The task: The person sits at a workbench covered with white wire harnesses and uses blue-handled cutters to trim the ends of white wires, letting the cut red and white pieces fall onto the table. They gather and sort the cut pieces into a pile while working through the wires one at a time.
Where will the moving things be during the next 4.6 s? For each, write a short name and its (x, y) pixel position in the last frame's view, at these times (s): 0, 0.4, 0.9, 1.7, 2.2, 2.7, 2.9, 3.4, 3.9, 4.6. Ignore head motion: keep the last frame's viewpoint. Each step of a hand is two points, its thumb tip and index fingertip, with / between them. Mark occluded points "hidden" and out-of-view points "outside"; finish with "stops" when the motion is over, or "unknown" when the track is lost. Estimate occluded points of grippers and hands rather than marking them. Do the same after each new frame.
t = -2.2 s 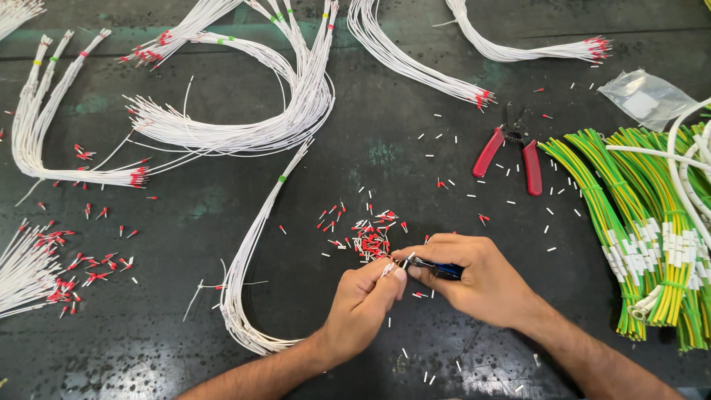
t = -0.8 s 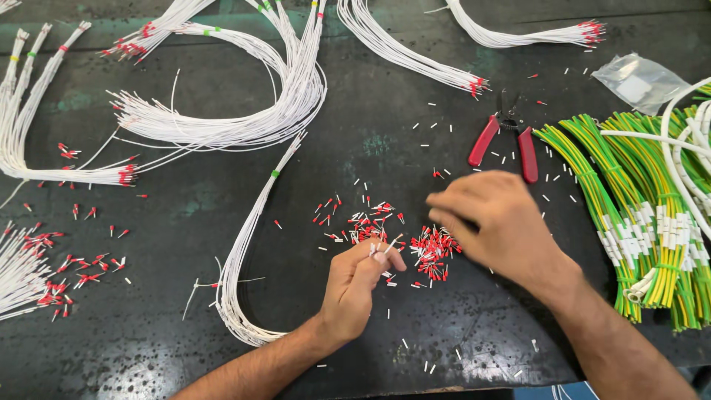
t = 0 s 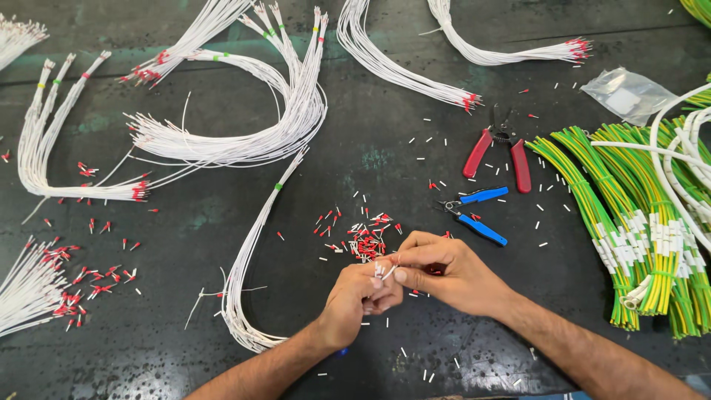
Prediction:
white wire bundle with green tape: (232, 309) (247, 305) (246, 304) (242, 304) (238, 306) (249, 303) (255, 301) (254, 303) (253, 299) (257, 304)
left hand: (375, 281)/(371, 296) (376, 250)/(392, 270) (392, 254)/(407, 267) (393, 254)/(400, 273) (370, 274)/(384, 285) (388, 274)/(408, 273) (398, 257)/(410, 255) (393, 257)/(410, 257) (400, 263)/(414, 257) (404, 264)/(420, 254)
right hand: (399, 276)/(387, 266) (413, 254)/(406, 252) (409, 251)/(411, 227) (406, 254)/(392, 227) (396, 276)/(379, 256) (405, 264)/(397, 256) (412, 247)/(404, 236) (413, 248)/(406, 244) (430, 241)/(422, 235) (444, 266)/(433, 224)

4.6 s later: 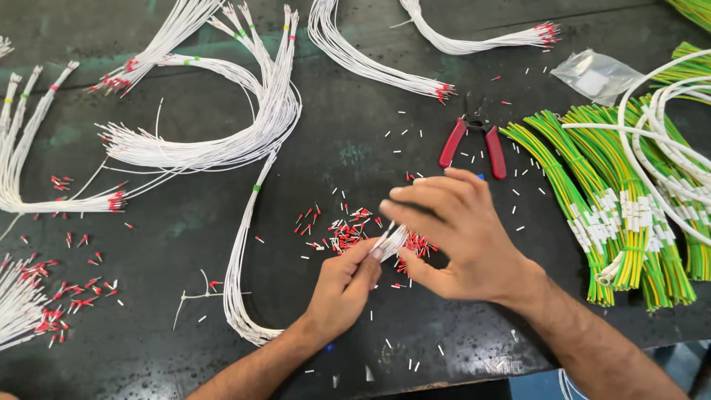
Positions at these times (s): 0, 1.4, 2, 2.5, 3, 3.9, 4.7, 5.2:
white wire bundle with green tape: (233, 302) (266, 283) (280, 272) (291, 263) (288, 266) (231, 303) (235, 286) (237, 288)
small red ferrule: hidden hidden hidden hidden hidden hidden (403, 190) (399, 204)
left hand: (377, 254)/(392, 244) (369, 220)/(382, 219) unknown
right hand: (408, 253)/(392, 213) (305, 277)/(310, 269) (260, 321)/(262, 311) (265, 287)/(265, 276) (266, 279)/(265, 268) (407, 203)/(406, 190) (415, 186)/(408, 180) (409, 202)/(401, 199)

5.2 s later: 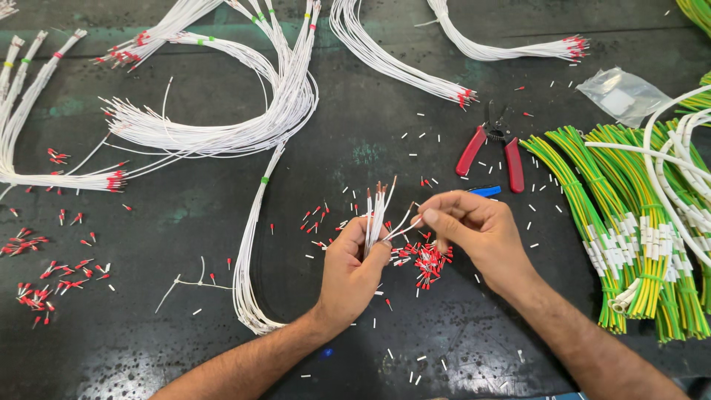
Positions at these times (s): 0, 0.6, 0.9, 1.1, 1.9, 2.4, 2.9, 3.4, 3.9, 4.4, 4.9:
small red ferrule: hidden hidden hidden hidden (428, 199) (426, 207) (426, 208) (418, 213) hidden hidden hidden
right hand: (432, 217)/(423, 212) (410, 274)/(408, 251) (414, 263)/(408, 252) (418, 241)/(413, 223) (439, 208)/(431, 197) (437, 209)/(426, 196) (436, 210)/(427, 197) (429, 216)/(422, 203) (421, 220)/(424, 191) (405, 256)/(398, 237) (408, 267)/(404, 258)

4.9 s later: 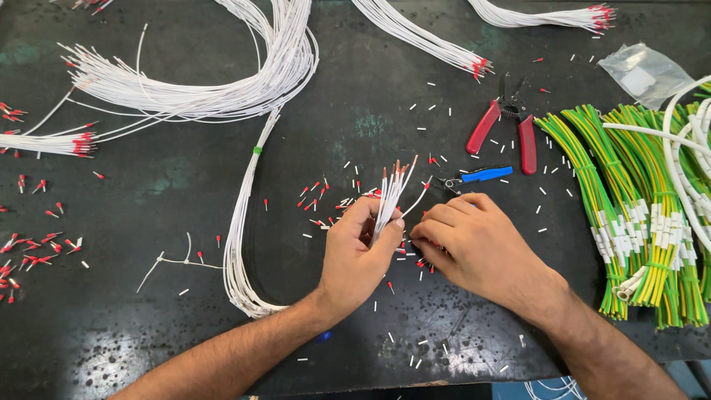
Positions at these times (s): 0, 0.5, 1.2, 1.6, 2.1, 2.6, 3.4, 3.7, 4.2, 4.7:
small red ferrule: hidden hidden hidden hidden hidden (453, 182) (459, 182) (459, 183) (449, 200) (437, 185)
left hand: (397, 223)/(396, 222) (391, 221)/(394, 223) (395, 231)/(408, 214) (395, 230)/(396, 222) (396, 227)/(397, 224) (396, 231)/(393, 229) (403, 236)/(401, 235) (404, 238)/(403, 236) (400, 235)/(398, 234) (396, 230)/(398, 226)
right hand: (422, 249)/(419, 239) (417, 251)/(419, 240) (431, 212)/(432, 199) (435, 253)/(432, 224) (430, 228)/(426, 216) (457, 185)/(462, 176) (476, 182)/(465, 172) (473, 184)/(464, 171) (460, 202)/(450, 196) (429, 225)/(436, 212)

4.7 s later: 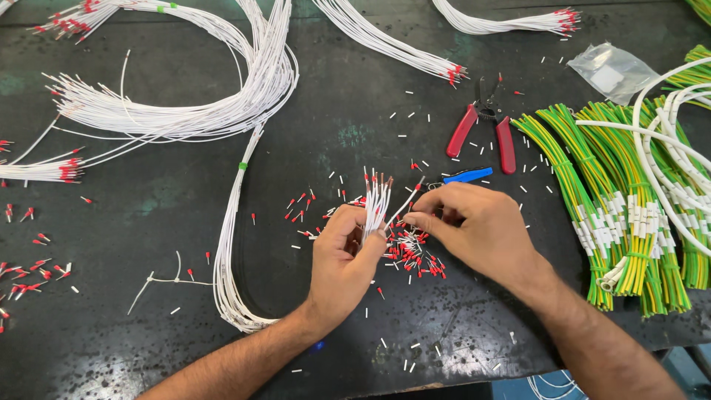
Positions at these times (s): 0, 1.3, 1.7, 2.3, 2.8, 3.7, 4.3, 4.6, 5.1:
small red ferrule: hidden (414, 203) (422, 190) (427, 190) (425, 192) (421, 197) (419, 215) (399, 190) hidden
right hand: (413, 227)/(419, 214) (421, 209)/(425, 192) (430, 202)/(423, 182) (440, 189)/(429, 178) (439, 193)/(427, 181) (433, 198)/(423, 185) (421, 215)/(420, 211) (420, 213)/(429, 195) (437, 226)/(414, 207)

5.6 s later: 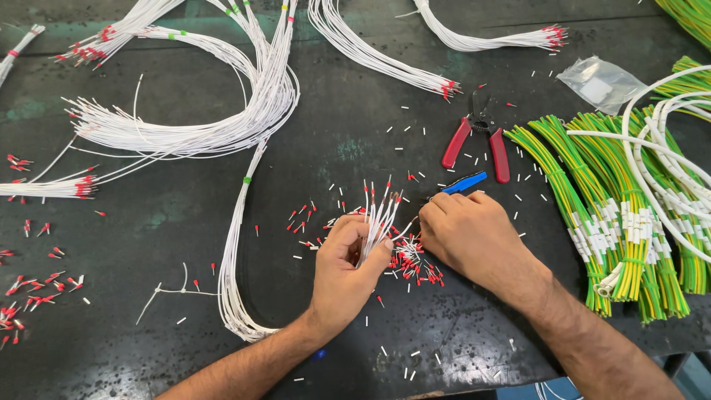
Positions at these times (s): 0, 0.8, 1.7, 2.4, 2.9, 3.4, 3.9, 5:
small red ferrule: hidden hidden (418, 203) (417, 204) (415, 205) (415, 207) (413, 220) hidden
right hand: (423, 229)/(431, 224) (427, 226)/(435, 217) (430, 203)/(424, 197) (428, 208)/(425, 197) (426, 209)/(421, 197) (427, 206)/(420, 197) (421, 217)/(415, 215) (410, 265)/(411, 253)

